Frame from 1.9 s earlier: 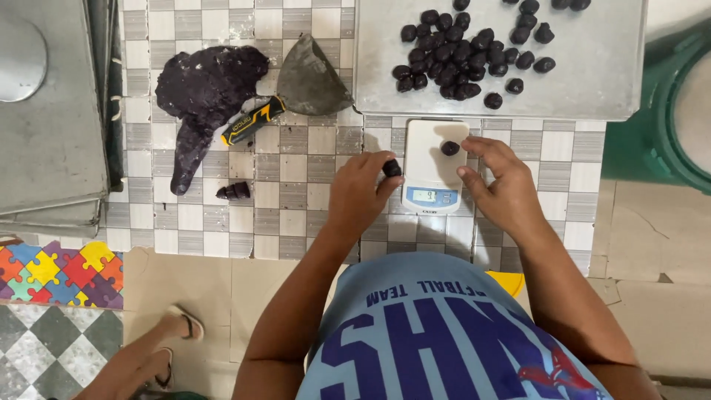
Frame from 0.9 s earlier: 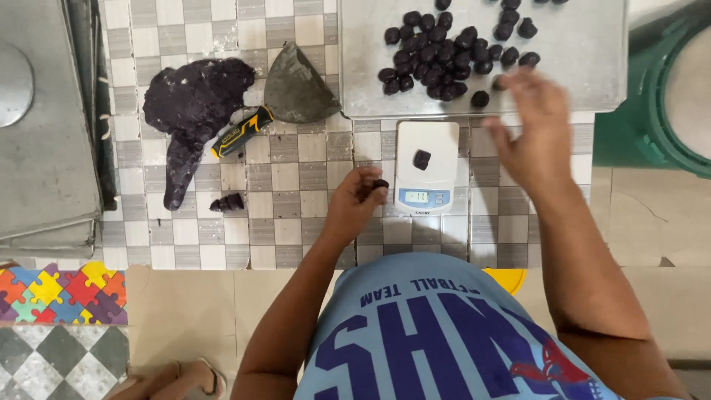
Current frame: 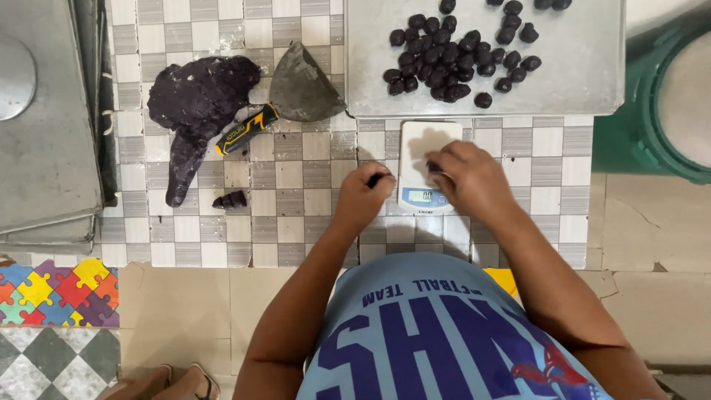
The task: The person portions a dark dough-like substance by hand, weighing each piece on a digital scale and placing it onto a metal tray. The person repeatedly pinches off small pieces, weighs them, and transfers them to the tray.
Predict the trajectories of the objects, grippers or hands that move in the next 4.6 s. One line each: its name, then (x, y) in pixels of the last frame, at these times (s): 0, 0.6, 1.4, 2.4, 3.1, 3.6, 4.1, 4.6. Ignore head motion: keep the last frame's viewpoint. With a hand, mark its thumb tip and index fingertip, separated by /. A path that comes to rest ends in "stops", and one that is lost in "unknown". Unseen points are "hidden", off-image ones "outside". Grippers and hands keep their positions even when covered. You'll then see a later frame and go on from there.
dark dough ball: (433, 168) (432, 147) (415, 176) (431, 166) (410, 181) (435, 153) (435, 153) (431, 193)
small dark dough scrap: (374, 179) (370, 183) (377, 184) (366, 186) (391, 192) (366, 184) (377, 176) (335, 203)
left hand: (394, 181)/(395, 177) (374, 174)/(382, 176) (402, 179)/(393, 176) (385, 179)/(382, 178) (411, 189)/(401, 160) (381, 181)/(384, 175) (382, 187)/(381, 164) (368, 148)/(413, 121)
right hand: (433, 178)/(431, 162) (454, 162)/(453, 140) (418, 182)/(418, 171) (433, 175)/(433, 153) (414, 180)/(407, 171) (459, 150)/(455, 139) (436, 160)/(438, 143) (416, 208)/(420, 126)

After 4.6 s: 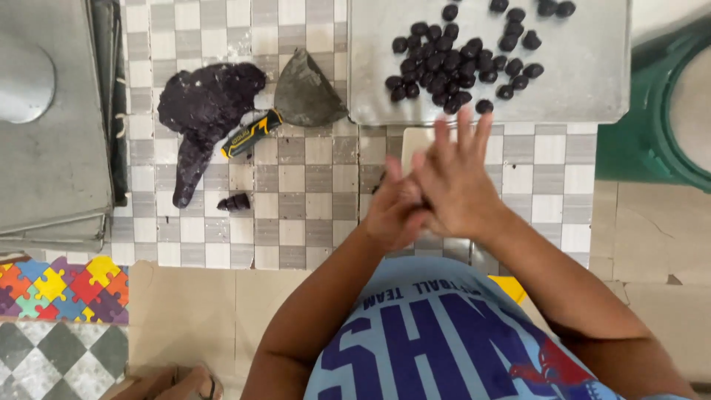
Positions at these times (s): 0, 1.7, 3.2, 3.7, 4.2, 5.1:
dark dough log: (191, 170) (260, 210) (289, 218) stops
dark dough chunk: hidden hidden (369, 232) (390, 230) (369, 238) (388, 224)
left hand: (364, 159)/(410, 132) (272, 232)/(267, 213) (377, 208)/(394, 222) (402, 237)/(398, 212) (387, 235)/(388, 229) (410, 219)/(407, 226)
right hand: (409, 218)/(413, 138) (273, 230)/(281, 189) (366, 247)/(367, 199) (414, 240)/(414, 230) (516, 175)/(494, 217) (415, 229)/(406, 210)

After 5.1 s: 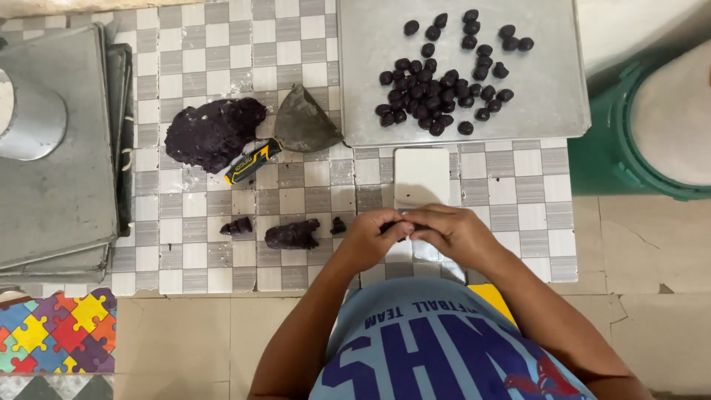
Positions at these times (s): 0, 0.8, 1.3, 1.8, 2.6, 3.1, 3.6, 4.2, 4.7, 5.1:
dark dough chunk: (389, 228) (372, 236) (364, 238) (362, 217) (366, 204) (372, 213) (372, 202) (368, 209) (373, 213) (378, 212)
dark dough ball: hidden (439, 170) (424, 168) (406, 201) (470, 195) (432, 177) (429, 176) (441, 192) (435, 187) (430, 182)
left hand: (410, 222)/(407, 229) (377, 226)/(385, 232) (370, 224)/(373, 228) (382, 213)/(380, 212) (382, 197)/(378, 198) (385, 207)/(384, 207) (379, 216)/(375, 191) (381, 220)/(376, 200) (381, 232)/(377, 202) (387, 227)/(382, 202)
right hand: (414, 231)/(405, 214) (432, 180)/(432, 164) (444, 183)/(448, 161) (406, 207)/(400, 197) (465, 201)/(461, 182) (430, 190)/(427, 168) (451, 185)/(445, 160) (438, 175)/(433, 181) (470, 206)/(461, 213) (413, 219)/(410, 183)

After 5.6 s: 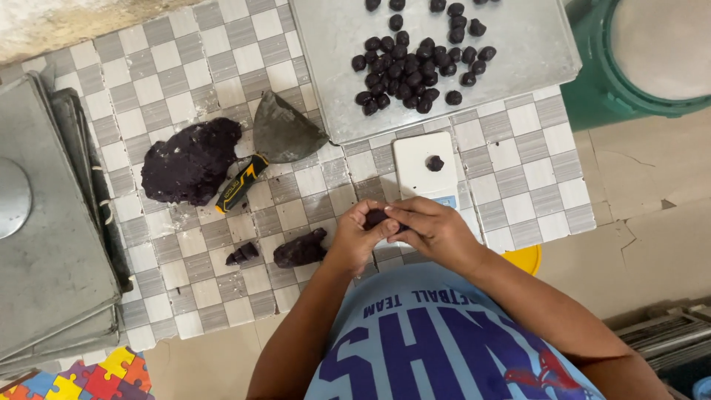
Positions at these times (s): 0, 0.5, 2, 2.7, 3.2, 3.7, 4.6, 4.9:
dark dough chunk: (380, 219) (365, 198) (371, 209) (366, 208) (368, 208) (372, 210) (373, 222) (378, 229)
dark dough ball: (434, 163) (434, 163) (434, 163) (469, 157) (477, 118) (487, 69) hidden hidden
dark dough ball: hidden (483, 175) (466, 165) (425, 150) (425, 150) (425, 150) (423, 213) (444, 195)
left hand: (397, 221)/(388, 210) (373, 203)/(367, 194) (376, 207)/(373, 202) (371, 205)/(367, 198) (375, 208)/(369, 200) (379, 216)/(373, 203) (389, 218)/(388, 215) (378, 220)/(385, 211)
right hand: (390, 233)/(386, 211) (488, 164)/(482, 160) (482, 134)/(449, 155) (472, 154)/(475, 134) (480, 185)/(473, 188) (457, 147)/(472, 96) (412, 220)/(410, 211) (445, 188)/(436, 175)

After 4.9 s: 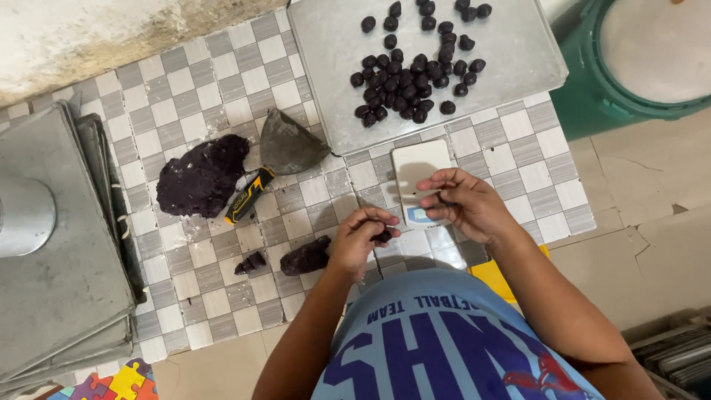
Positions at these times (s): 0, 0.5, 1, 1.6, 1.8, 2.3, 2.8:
dark dough chunk: (381, 233) (381, 224) (373, 232) (416, 229) (404, 234) (380, 221) (375, 239)
dark dough ball: (442, 198) (431, 191) (420, 184) stops
dark dough ball: hidden hidden hidden (423, 206) (419, 208) (436, 211) (456, 198)
left hand: (381, 224)/(387, 216) (377, 219)/(378, 212) (386, 237)/(376, 211) (411, 204)/(428, 219) (415, 207)/(419, 221) (393, 222)/(399, 224) (379, 231)/(392, 226)
right hand: (443, 192)/(434, 180) (395, 223)/(392, 185) (385, 240)/(380, 234) (416, 215)/(419, 192) (410, 228)/(413, 190) (426, 218)/(421, 203) (458, 186)/(454, 168)

